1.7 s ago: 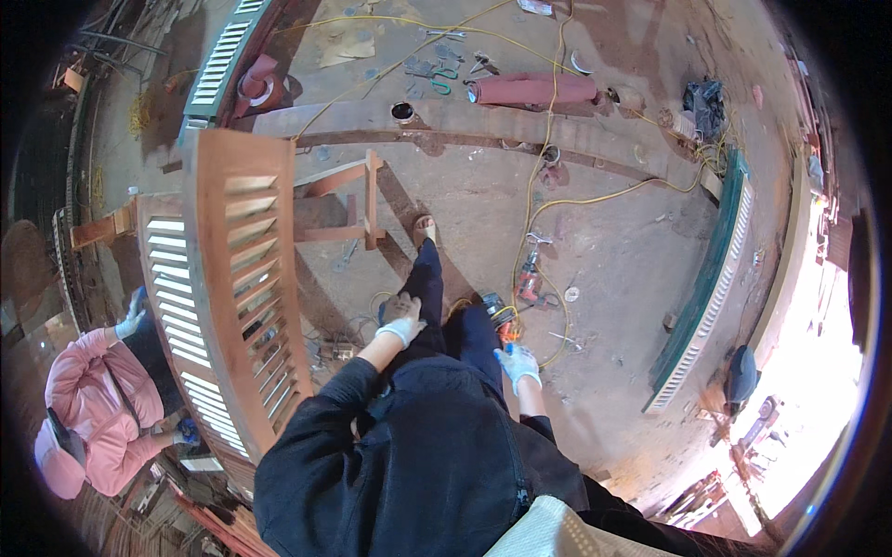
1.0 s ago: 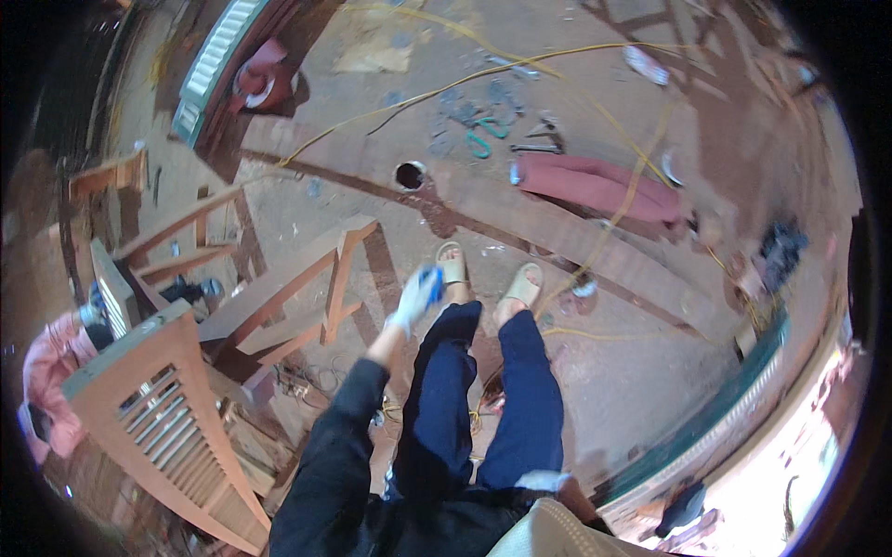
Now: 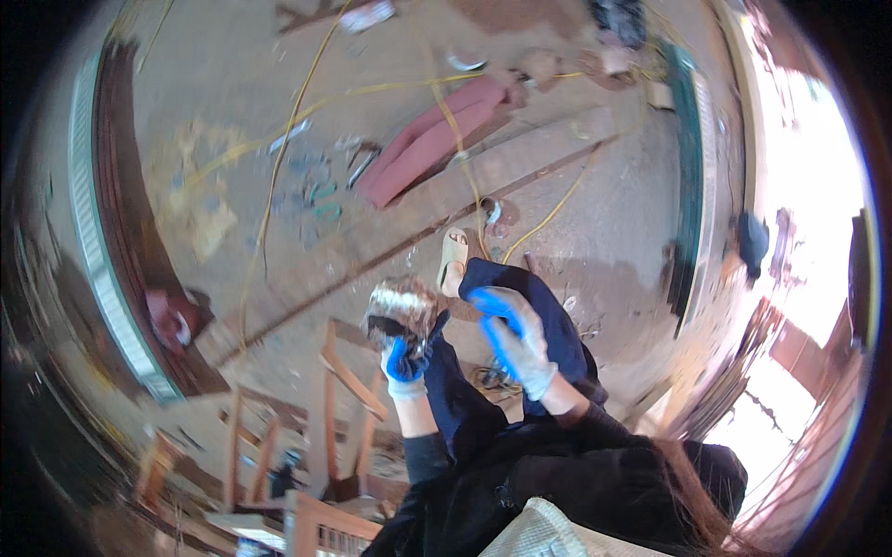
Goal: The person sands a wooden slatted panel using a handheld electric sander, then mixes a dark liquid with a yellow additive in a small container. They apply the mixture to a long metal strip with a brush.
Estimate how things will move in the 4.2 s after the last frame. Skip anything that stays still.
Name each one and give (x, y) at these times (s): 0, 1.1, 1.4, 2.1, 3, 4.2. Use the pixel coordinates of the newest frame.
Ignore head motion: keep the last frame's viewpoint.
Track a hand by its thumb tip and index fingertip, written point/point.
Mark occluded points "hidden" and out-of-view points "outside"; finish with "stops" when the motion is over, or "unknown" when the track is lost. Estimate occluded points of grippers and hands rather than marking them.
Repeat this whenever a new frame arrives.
small cup of dark paste: (400, 312) outside hidden hidden hidden hidden
left hand: (393, 342)/(397, 310) outside unknown
right hand: (481, 333)/(479, 310) (694, 5)/(687, 8) unknown

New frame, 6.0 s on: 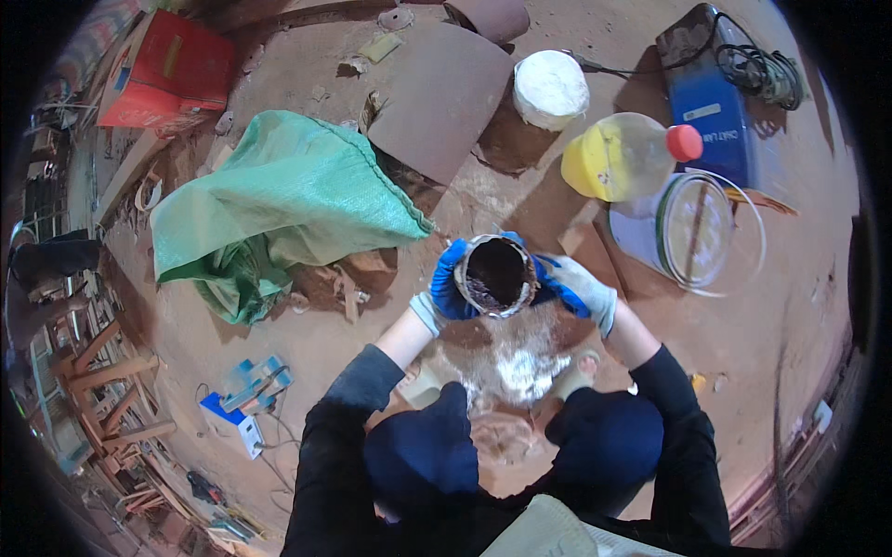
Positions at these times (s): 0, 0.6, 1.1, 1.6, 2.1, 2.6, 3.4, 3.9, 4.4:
small cup of dark paste: (496, 274) (515, 224) (522, 182) (532, 188) stops
small metal scraper blade: hidden (560, 172) (548, 90) (572, 109) stops
plastic bottle of yellow liquid: (620, 157) (620, 157) (620, 157) (620, 157) (606, 179) (596, 302) (574, 316) (588, 301) (588, 284)
red bottle cap: (683, 142) (683, 142) (683, 142) (683, 142) (688, 199) (645, 238) (563, 302) hidden hidden
left hand: (452, 231)/(512, 235) (473, 203)/(516, 200) (484, 186)/(495, 181) (482, 177)/(469, 150) (659, 173)/(702, 171) (593, 275)/(573, 236) (569, 305)/(599, 250) (479, 187)/(492, 182) (464, 251)/(467, 236)
right hand: (534, 252)/(519, 251) (581, 198)/(562, 198) (559, 99)/(532, 107) (562, 174)/(567, 159) (586, 183)/(615, 168) (591, 332)/(621, 306) (572, 352)/(595, 319) (585, 334)/(608, 303) (590, 307)/(612, 275)

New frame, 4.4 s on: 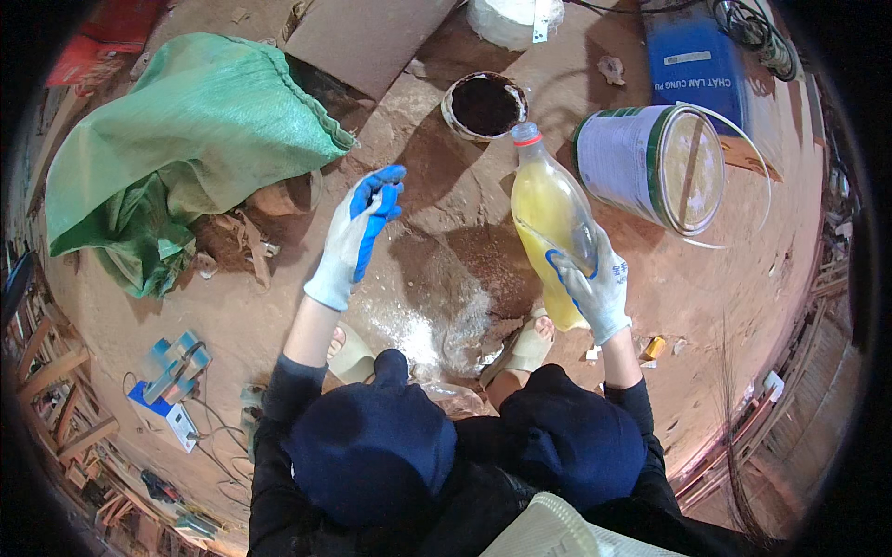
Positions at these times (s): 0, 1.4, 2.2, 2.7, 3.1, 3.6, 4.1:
plastic bottle of yellow liquid: (553, 230) (552, 222) (501, 274) (488, 298) (485, 289) (521, 277) (584, 48)
red bottle cap: hidden hidden (445, 229) (451, 292) (436, 289) (508, 135) hidden
left hand: (392, 185)/(397, 169) (385, 203)/(390, 187) (441, 253)/(449, 202) (437, 308)/(434, 217) (423, 314)/(450, 203) (427, 135)/(514, 33) (480, 158)/(447, 69)
right hand: (556, 259)/(582, 220) (558, 255)/(578, 226) (517, 316)/(533, 263) (503, 338)/(509, 263) (505, 331)/(510, 260) (543, 338)/(550, 258) (570, 55)/(614, 46)

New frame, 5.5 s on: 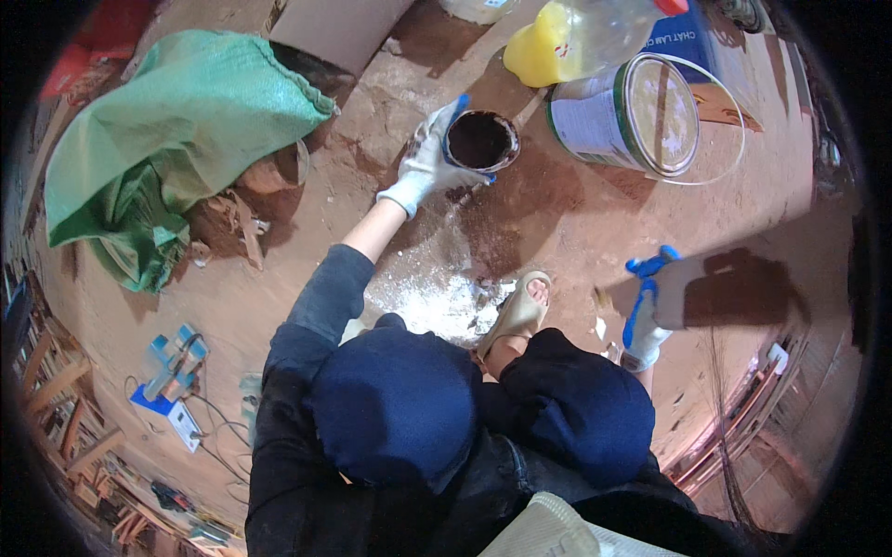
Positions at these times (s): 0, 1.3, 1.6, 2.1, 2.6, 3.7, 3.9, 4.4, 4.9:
small cup of dark paste: (481, 141) (465, 149) (465, 149) (465, 149) (465, 149) (473, 153) (478, 153) (490, 151) (493, 155)
long flat brown strip: (746, 278) (675, 308) (652, 288) (637, 278) (658, 262) (650, 167) (657, 153) (654, 144) (679, 166)
crumpled yellowish tape scrap: (602, 299) (482, 286) (382, 235) stops
left hand: (487, 178)/(459, 99) (458, 285)/(456, 268) (483, 256)/(481, 196) (459, 272)/(470, 250) (420, 211)/(403, 130) (485, 187)/(471, 118) (482, 188)/(473, 118) (489, 186)/(482, 114) (493, 187)/(482, 117)
right hand: (643, 283)/(659, 252) (664, 283)/(677, 257) (668, 287)/(676, 257) (654, 273)/(655, 242) (671, 253)/(680, 223) (548, 148)/(566, 128) (554, 142)/(568, 119) (562, 129)/(573, 100) (593, 146)/(603, 129)

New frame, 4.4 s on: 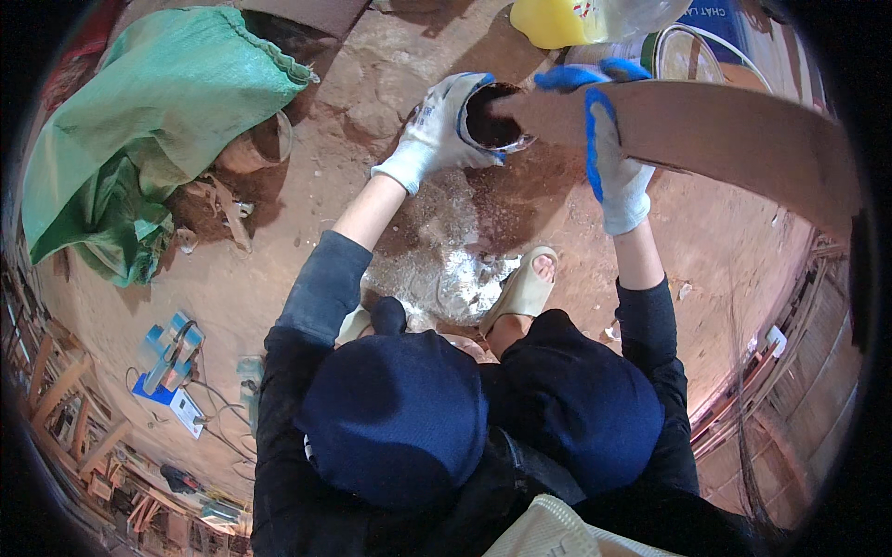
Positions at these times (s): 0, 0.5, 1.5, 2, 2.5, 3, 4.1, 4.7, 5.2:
small cup of dark paste: (496, 117) (500, 122) (496, 129) (481, 127) (484, 130) (508, 132) (499, 138) (490, 131) (517, 139)
long flat brown strip: (690, 128) (710, 153) (682, 224) (703, 175) (691, 165) (704, 169) (697, 203) (697, 173) (713, 174)
left hand: (494, 155)/(487, 76) (498, 157)/(487, 80) (501, 163)/(482, 85) (487, 163)/(476, 88) (489, 168)/(481, 89) (500, 166)/(499, 89) (494, 168)/(489, 94) (497, 174)/(487, 94) (511, 173)/(508, 99)
right hand: (585, 99)/(599, 67) (616, 120)/(627, 102) (618, 167)/(620, 142) (559, 136)/(577, 111) (571, 130)/(587, 107) (586, 123)/(602, 95) (588, 154)/(606, 132) (568, 142)/(584, 116) (598, 133)/(606, 109)

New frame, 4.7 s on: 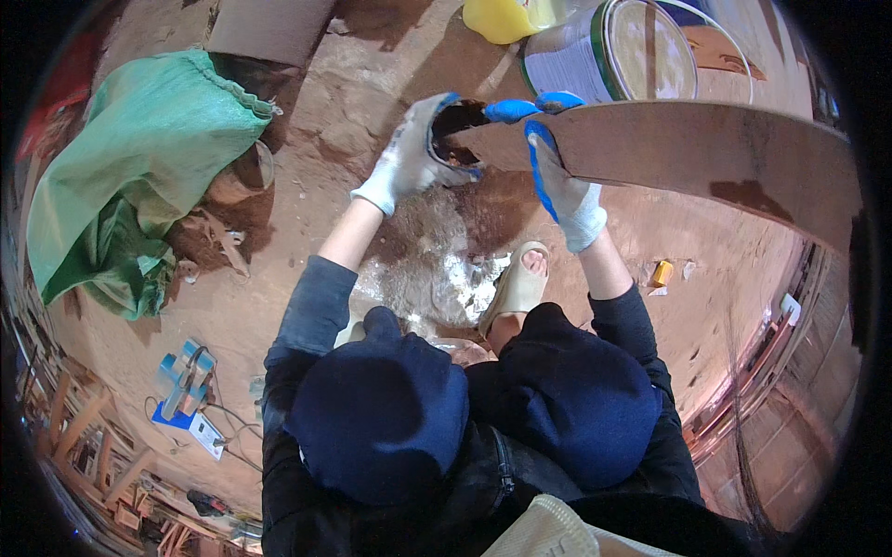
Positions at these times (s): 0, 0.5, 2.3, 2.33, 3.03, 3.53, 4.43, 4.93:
small cup of dark paste: (459, 134) (487, 138) (471, 144) (472, 144) (467, 136) (467, 139) (471, 148) (490, 145)
long flat brown strip: (669, 145) (685, 143) (676, 219) (675, 226) (692, 180) (672, 157) (679, 198) (683, 196)
left hand: (473, 175)/(452, 97) (486, 173)/(473, 100) (474, 182)/(462, 107) (476, 181)/(461, 107) (473, 177)/(461, 101) (471, 181)/(461, 103) (467, 183)/(472, 107) (490, 180)/(478, 109)
right hand: (530, 134)/(542, 105) (558, 120)/(563, 94) (581, 157)/(601, 135) (586, 160)/(607, 140) (561, 136)/(574, 115) (556, 134)/(566, 112) (561, 160)/(576, 129) (573, 154)/(586, 129)

